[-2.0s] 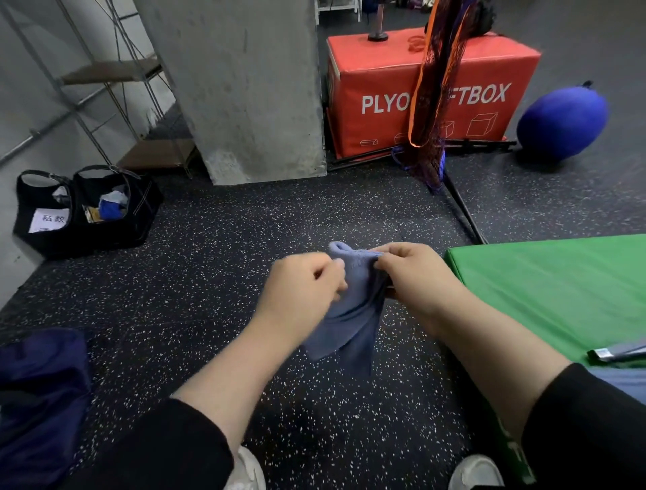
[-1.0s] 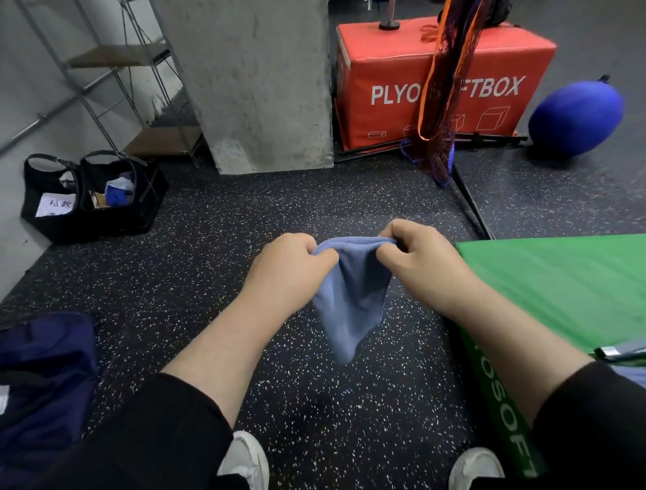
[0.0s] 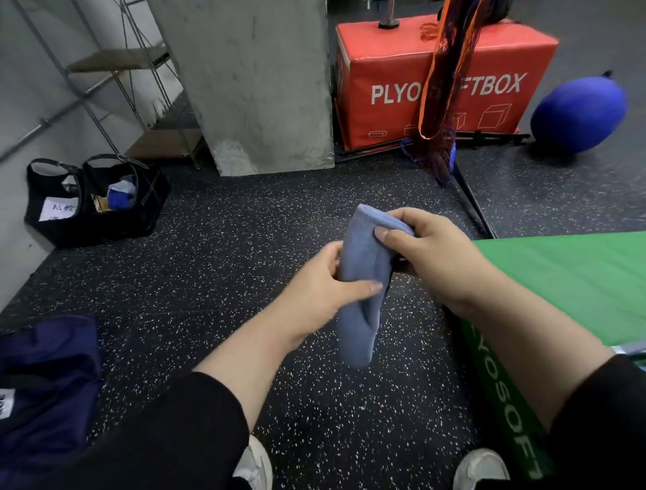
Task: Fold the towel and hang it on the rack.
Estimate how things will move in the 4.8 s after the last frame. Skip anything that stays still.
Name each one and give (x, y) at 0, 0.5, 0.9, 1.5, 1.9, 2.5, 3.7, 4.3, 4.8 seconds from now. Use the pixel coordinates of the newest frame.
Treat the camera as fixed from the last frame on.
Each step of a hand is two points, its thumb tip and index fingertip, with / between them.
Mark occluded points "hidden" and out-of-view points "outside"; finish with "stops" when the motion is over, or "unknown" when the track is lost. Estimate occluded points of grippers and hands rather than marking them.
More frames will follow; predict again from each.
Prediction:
blue towel: (363, 278) (396, 285) (398, 284) (419, 272) (435, 313) outside outside outside outside
left hand: (378, 289)/(365, 253) (373, 353)/(378, 330) (327, 406)/(329, 391) (395, 287)/(403, 277) (457, 284)/(466, 282) outside outside outside outside
right hand: (376, 232)/(369, 232) (450, 188)/(437, 190) (461, 183)/(446, 183) (502, 204)/(489, 201) (522, 336)/(557, 239) outside outside outside outside

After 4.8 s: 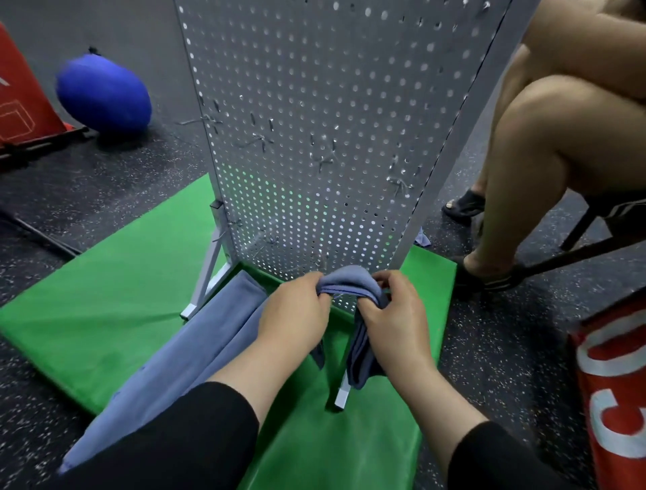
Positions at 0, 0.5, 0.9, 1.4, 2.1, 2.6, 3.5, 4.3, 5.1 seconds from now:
blue towel: (353, 285) (342, 285) (342, 287) (340, 294) (336, 309) stops
blue towel: (244, 354) (244, 354) (244, 354) (244, 354) (244, 354) (225, 388) (334, 280) (402, 181) (394, 220)
left hand: (319, 289)/(323, 290) (316, 290)/(328, 275) (319, 293)/(329, 271) (313, 315)/(327, 298) (223, 379)/(206, 371) (210, 365)/(211, 365) (345, 319)/(315, 221) (359, 190)/(383, 160) (214, 320)/(222, 305)
right hand: (362, 302)/(366, 286) (353, 308)/(361, 281) (350, 312)/(360, 284) (329, 330)/(358, 293) (251, 373)/(239, 344) (251, 384)/(240, 324) (338, 276)/(338, 263) (428, 215)/(431, 180) (282, 341)/(278, 321)

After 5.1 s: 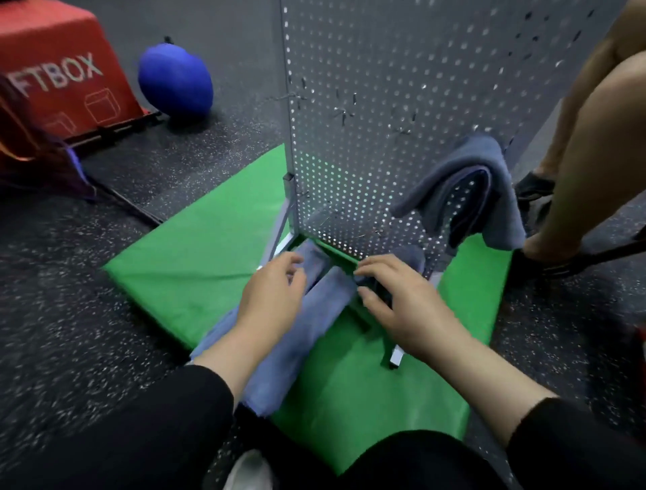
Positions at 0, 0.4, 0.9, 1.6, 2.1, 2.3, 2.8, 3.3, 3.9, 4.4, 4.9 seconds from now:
blue towel: (303, 333) (303, 333) (307, 322) (306, 277) (391, 220) (431, 176) outside outside outside outside outside
left hand: (298, 271)/(302, 261) (273, 334)/(271, 337) (295, 326)/(284, 331) (297, 250)/(296, 243) (375, 235)/(351, 155) (401, 179)/(408, 103) outside outside outside outside outside
right hand: (361, 288)/(356, 273) (328, 337)/(303, 310) (324, 347)/(306, 306) (355, 266)/(346, 240) (396, 220)/(410, 209) (448, 187)/(468, 161) outside outside outside outside outside

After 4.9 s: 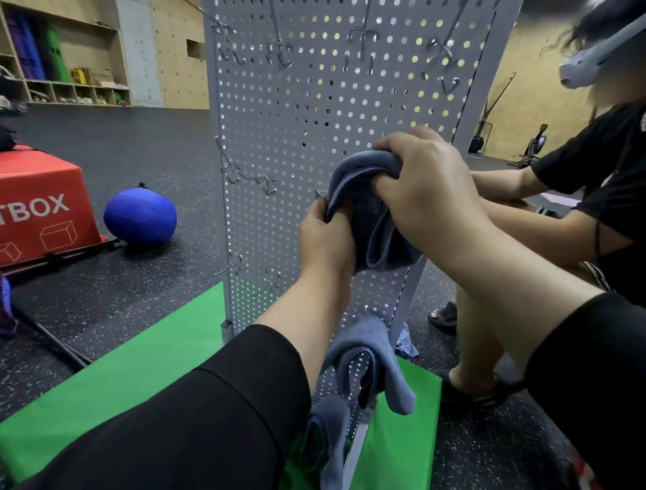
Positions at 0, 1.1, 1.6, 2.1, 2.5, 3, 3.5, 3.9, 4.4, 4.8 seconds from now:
blue towel: (365, 197) (359, 232) stops
blue towel: hidden hidden outside outside outside outside outside (169, 380) (388, 74) outside
left hand: (348, 209)/(356, 201) (305, 321)/(308, 289) (156, 488)/(167, 466) outside outside/(172, 478) (172, 481)/(169, 478) (148, 423)/(162, 403) (244, 370)/(206, 274) (311, 154)/(342, 96) outside
right hand: (379, 168)/(374, 147) (324, 363)/(358, 297) outside/(225, 473) outside outside/(218, 479) outside/(218, 441) (215, 423)/(207, 404) (241, 338)/(253, 315) (414, 135)/(394, 111) outside

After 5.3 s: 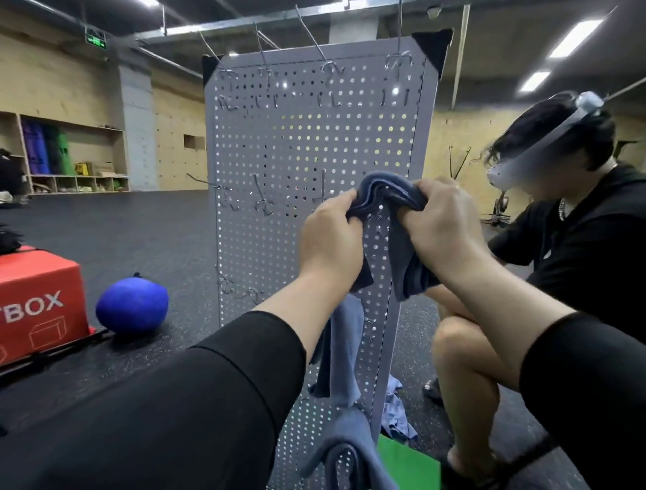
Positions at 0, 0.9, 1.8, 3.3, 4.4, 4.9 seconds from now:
blue towel: (389, 200) (379, 256) stops
blue towel: hidden outside outside (254, 380) outside outside
left hand: (347, 219)/(360, 190) (204, 428)/(215, 411) outside (228, 390)/(229, 336) outside outside
right hand: (406, 203)/(401, 199) (228, 431)/(220, 419) outside (235, 379)/(251, 361) outside outside

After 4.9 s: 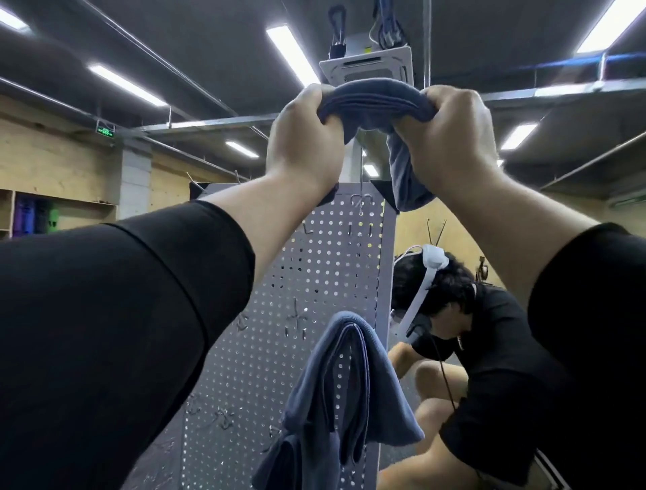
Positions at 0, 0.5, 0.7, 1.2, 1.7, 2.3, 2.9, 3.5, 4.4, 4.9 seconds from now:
blue towel: (376, 106) (361, 180) (359, 201) (318, 333) hidden hidden hidden hidden hidden hidden
left hand: (327, 113)/(341, 98) (329, 191)/(343, 198) (335, 206)/(352, 205) (219, 344)/(231, 333) outside outside outside outside outside outside
right hand: (402, 111)/(401, 122) (378, 182)/(380, 189) (372, 205)/(376, 212) (264, 408)/(257, 391) outside outside outside outside outside outside

